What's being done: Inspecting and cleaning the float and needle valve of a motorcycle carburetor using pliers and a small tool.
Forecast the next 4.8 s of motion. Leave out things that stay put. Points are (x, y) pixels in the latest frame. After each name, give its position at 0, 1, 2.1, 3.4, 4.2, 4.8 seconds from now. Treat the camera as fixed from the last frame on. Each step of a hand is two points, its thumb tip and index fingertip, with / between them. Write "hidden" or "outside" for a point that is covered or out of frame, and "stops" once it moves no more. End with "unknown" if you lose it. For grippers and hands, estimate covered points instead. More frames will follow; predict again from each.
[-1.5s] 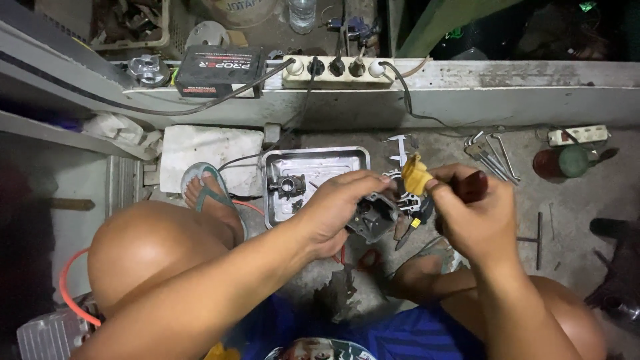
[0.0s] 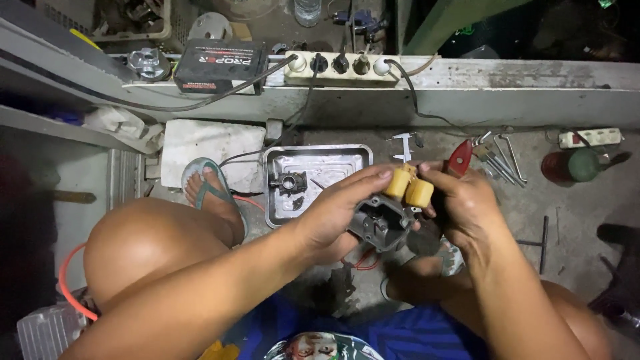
grey metal carburetor float bowl: (381, 223) (366, 217) (381, 236) (371, 214) (375, 221) (377, 229)
yellow twin carburetor float: (409, 187) (377, 183) (412, 210) (404, 208) (411, 217) (416, 219)
red-handled cleaning brush: (443, 198) (443, 202) (484, 207) (475, 208) (480, 209) (484, 210)
small metal needle valve: hidden hidden (433, 188) (426, 201) (436, 203) (437, 206)
left hand: (395, 172)/(413, 170) (363, 170)/(375, 187) (394, 209)/(417, 181) (402, 229)/(412, 198) (403, 239)/(417, 203) (406, 245)/(418, 202)
right hand: (422, 170)/(420, 171) (411, 184)/(418, 171) (437, 195)/(446, 183) (434, 204)/(434, 190) (443, 205)/(443, 191) (443, 207)/(440, 196)

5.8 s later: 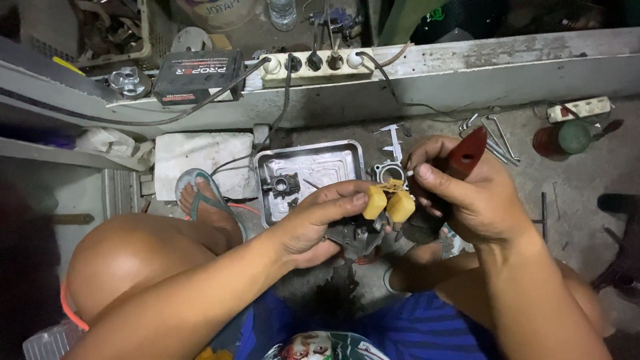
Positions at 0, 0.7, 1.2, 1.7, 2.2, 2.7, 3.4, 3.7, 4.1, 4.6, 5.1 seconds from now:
grey metal carburetor float bowl: (358, 234) (355, 227) (356, 228) (358, 232) (359, 234) (360, 239) (357, 239) (360, 240) (363, 241) (352, 207) (348, 210)
yellow twin carburetor float: (389, 203) (383, 193) (384, 195) (388, 201) (388, 203) (390, 209) (389, 207) (391, 208) (390, 210) (382, 206) (383, 217)
red-handled cleaning brush: (449, 183) (441, 178) (438, 183) (433, 183) (432, 182) (469, 172) (450, 188) (452, 183) (449, 195) (423, 230) (435, 235)
small metal needle valve: (410, 173) (391, 178) (388, 183) (392, 186) (394, 185) (418, 165) (403, 192) (401, 194) (395, 195) (388, 191) (387, 194)
left hand: (366, 200)/(381, 190) (360, 190)/(380, 181) (369, 195)/(382, 183) (368, 190)/(389, 191) (369, 193)/(387, 200) (368, 200)/(392, 205) (368, 196)/(389, 204) (368, 200)/(390, 203) (373, 212)/(390, 200) (377, 225)/(386, 183) (378, 238)/(384, 188)
right hand: (415, 170)/(413, 169) (399, 175)/(401, 175) (393, 182)/(396, 184) (416, 195)/(400, 181) (409, 195)/(398, 182) (426, 163)/(428, 156) (409, 196)/(401, 183) (409, 198)/(411, 181) (401, 206)/(406, 199) (397, 206)/(396, 195) (386, 205)/(400, 193)

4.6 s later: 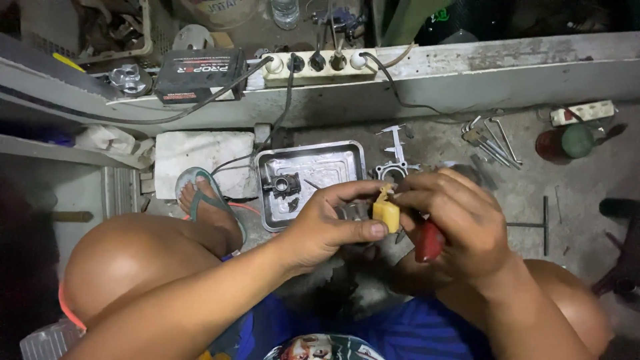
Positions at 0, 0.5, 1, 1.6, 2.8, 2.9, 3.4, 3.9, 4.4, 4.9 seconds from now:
grey metal carburetor float bowl: (355, 212) (351, 216) (349, 214) (350, 216) (344, 227) (348, 226) (352, 225) (350, 222) (351, 224) (344, 192)
yellow twin carburetor float: (386, 212) (388, 223) (385, 222) (386, 223) (371, 187) (373, 187) (406, 168) (418, 160) (415, 164) (388, 170)
red-handled cleaning brush: (429, 238) (441, 243) (441, 243) (450, 236) (413, 202) (415, 202) (441, 192) (452, 185) (451, 186) (434, 194)
left hand: (381, 231)/(390, 188) (383, 244)/(389, 193) (380, 243)/(389, 189) (380, 242)/(389, 194) (350, 177)/(376, 181) (352, 183)/(370, 191) (339, 180)/(374, 199) (334, 193)/(373, 197) (332, 195)/(375, 198) (323, 172)/(349, 171)
right hand: (402, 212)/(401, 202) (391, 211)/(405, 200) (392, 208)/(400, 195) (400, 211)/(406, 196) (402, 185)/(376, 170) (402, 184)/(378, 172) (436, 172)/(419, 157) (450, 160)/(431, 147) (447, 165)/(431, 151) (410, 174)/(396, 158)

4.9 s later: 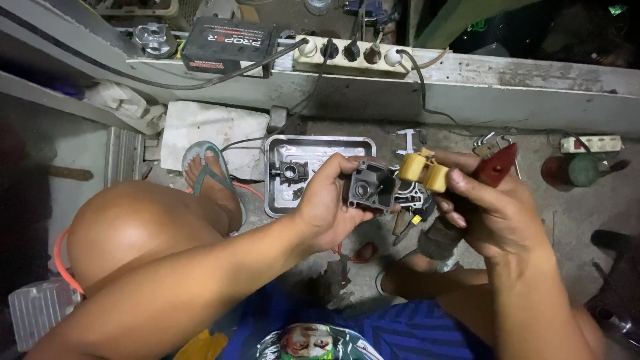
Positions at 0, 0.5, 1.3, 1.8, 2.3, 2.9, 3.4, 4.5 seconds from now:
grey metal carburetor float bowl: (373, 187) (376, 188) (376, 183) (375, 180) (375, 194) (375, 193) (379, 197) (379, 199)
yellow twin carburetor float: (424, 171) (421, 171) (427, 174) (426, 181) (426, 193) (422, 194) (417, 193) (407, 191)
red-handled cleaning brush: (468, 202) (464, 202) (471, 197) (469, 198) (466, 207) (461, 206) (459, 202) (445, 203)
left hand: (356, 164)/(382, 167) (367, 171)/(376, 160) (365, 169)/(373, 155) (364, 165)/(394, 150) (374, 176)/(403, 165) (377, 173)/(398, 164) (372, 161)/(395, 172) (381, 164)/(396, 175)
right hand: (449, 179)/(431, 160) (441, 176)/(425, 158) (451, 180)/(445, 161) (450, 187)/(440, 161) (452, 196)/(439, 178) (440, 195)/(434, 181) (426, 197)/(432, 178) (421, 185)/(422, 171)

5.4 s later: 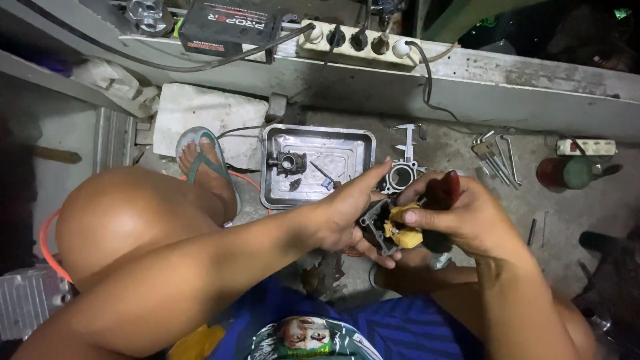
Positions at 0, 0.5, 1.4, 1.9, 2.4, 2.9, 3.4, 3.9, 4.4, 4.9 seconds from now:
grey metal carburetor float bowl: (380, 225) (381, 225) (383, 222) (392, 182) (386, 181) (384, 181) (382, 180) (383, 202) (392, 205) (403, 204)
yellow twin carburetor float: (403, 226) (404, 226) (406, 222) (443, 173) (394, 181) (387, 179) (383, 178) (382, 203) (392, 205) (406, 206)
red-handled cleaning brush: (441, 207) (443, 202) (457, 223) (490, 190) (432, 199) (423, 198) (430, 196) (445, 186) (442, 184) (453, 181)
left hand: (389, 158)/(414, 219) (393, 152)/(415, 216) (395, 145)/(417, 209) (374, 155)/(401, 155) (374, 156)/(386, 149) (374, 156)/(388, 151) (371, 154)/(383, 154) (380, 160)/(391, 186) (392, 158)/(405, 186) (402, 206)/(418, 184)
right hand: (403, 219)/(405, 200) (399, 216)/(401, 203) (413, 258)/(399, 197) (435, 200)/(454, 151) (377, 203)/(410, 175) (370, 204)/(406, 170) (384, 196)/(404, 176) (406, 199)/(408, 184) (406, 202)/(406, 184) (417, 196)/(414, 178)

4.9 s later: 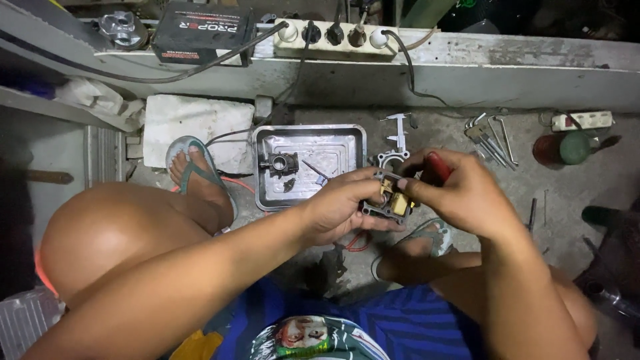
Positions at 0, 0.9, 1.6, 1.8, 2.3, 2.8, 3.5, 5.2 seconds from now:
grey metal carburetor float bowl: (387, 197) (377, 151) (376, 148) (376, 150) (383, 160) (373, 164) (368, 173) hidden
yellow twin carburetor float: (391, 199) (382, 152) (377, 149) (377, 152) (384, 162) (374, 166) (368, 172) hidden
red-handled cleaning brush: (435, 170) (463, 173) (435, 174) (438, 174) (435, 177) (421, 177) (404, 183) hidden
left hand: (385, 199)/(402, 176) (367, 150)/(385, 138) (358, 148)/(386, 126) (359, 152)/(387, 128) (370, 152)/(395, 126) (361, 153)/(386, 131) (354, 151)/(379, 147) (208, 18)/(205, 24)
right hand: (400, 189)/(396, 170) (426, 157)/(427, 142) (388, 187)/(397, 135) (391, 184)/(399, 139) (388, 201)/(400, 135) (376, 204)/(385, 137) (367, 199)/(375, 144) (320, 206)/(333, 196)

